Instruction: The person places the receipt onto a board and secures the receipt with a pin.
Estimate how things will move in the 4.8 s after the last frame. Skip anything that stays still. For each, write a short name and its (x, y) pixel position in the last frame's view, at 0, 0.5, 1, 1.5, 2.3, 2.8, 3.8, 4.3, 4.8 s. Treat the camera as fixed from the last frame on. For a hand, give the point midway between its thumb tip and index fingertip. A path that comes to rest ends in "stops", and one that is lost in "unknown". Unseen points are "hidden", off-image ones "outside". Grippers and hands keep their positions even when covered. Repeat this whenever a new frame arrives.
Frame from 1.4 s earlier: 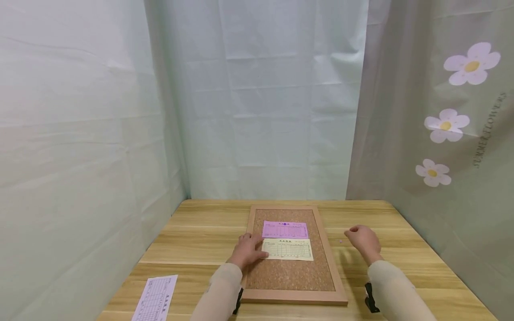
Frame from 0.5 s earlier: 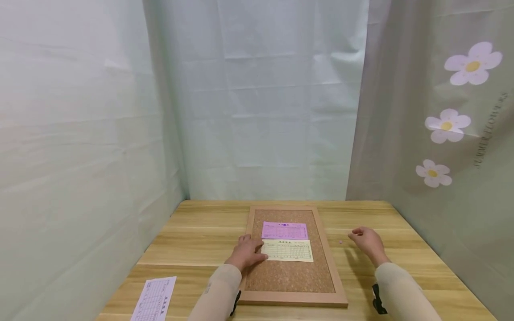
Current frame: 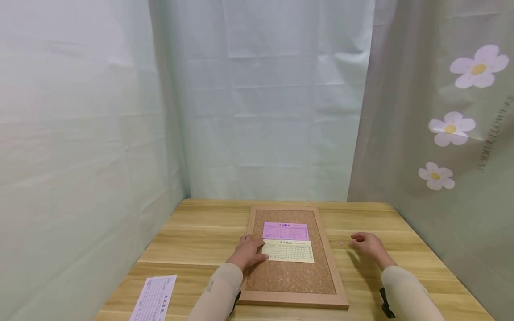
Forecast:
small lilac push pin: (341, 244) (341, 244) (341, 244) (342, 243) (342, 243) (342, 244) (342, 242) (341, 236) (340, 233)
right hand: (344, 241) (337, 242) (335, 243) (334, 243) (333, 245) (334, 245) (334, 242) (334, 236) (333, 232)

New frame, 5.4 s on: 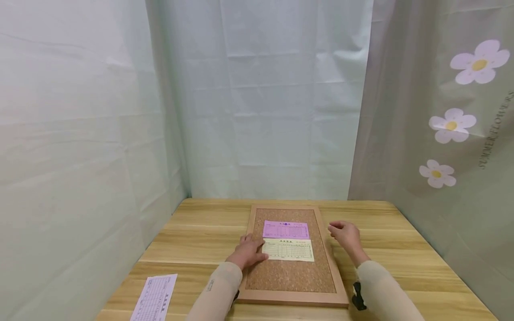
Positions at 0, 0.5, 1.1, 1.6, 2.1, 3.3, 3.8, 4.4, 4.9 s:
small lilac push pin: (329, 228) (322, 226) (316, 226) (308, 225) (305, 227) (295, 229) (294, 230) (290, 232) (288, 232)
right hand: (322, 227) (315, 226) (308, 226) (302, 227) (297, 228) (287, 230) (285, 231) (283, 233) (280, 233)

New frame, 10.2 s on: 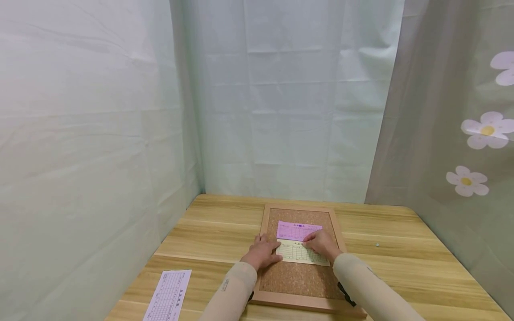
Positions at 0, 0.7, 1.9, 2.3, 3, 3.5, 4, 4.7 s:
right hand: (296, 246) (297, 244) (296, 245) (296, 246) (303, 247) (308, 248) (314, 251) (319, 253)

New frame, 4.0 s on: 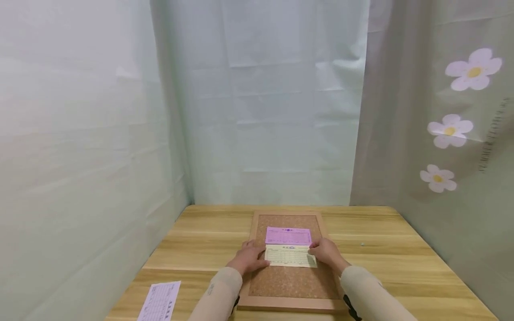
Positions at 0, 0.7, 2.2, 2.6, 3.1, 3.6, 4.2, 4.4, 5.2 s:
left hand: (259, 256) (249, 257) (217, 244) (211, 245) (201, 247) (179, 255) (164, 266) (161, 269) (156, 285)
right hand: (302, 252) (306, 255) (325, 260) stops

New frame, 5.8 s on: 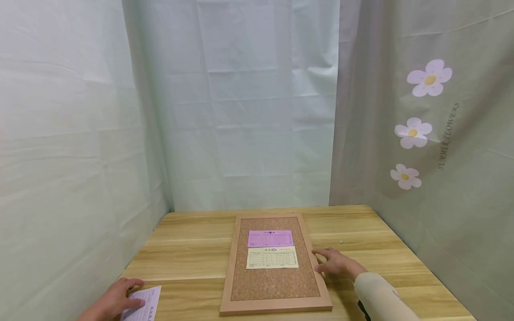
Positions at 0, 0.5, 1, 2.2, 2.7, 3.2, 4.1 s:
pale lavender-white receipt: (141, 309) (140, 309) (139, 309) (140, 305) (151, 290) (155, 278) (183, 251)
left hand: (135, 295) (122, 296) (124, 299) (126, 295) (124, 283) (127, 272) (155, 251)

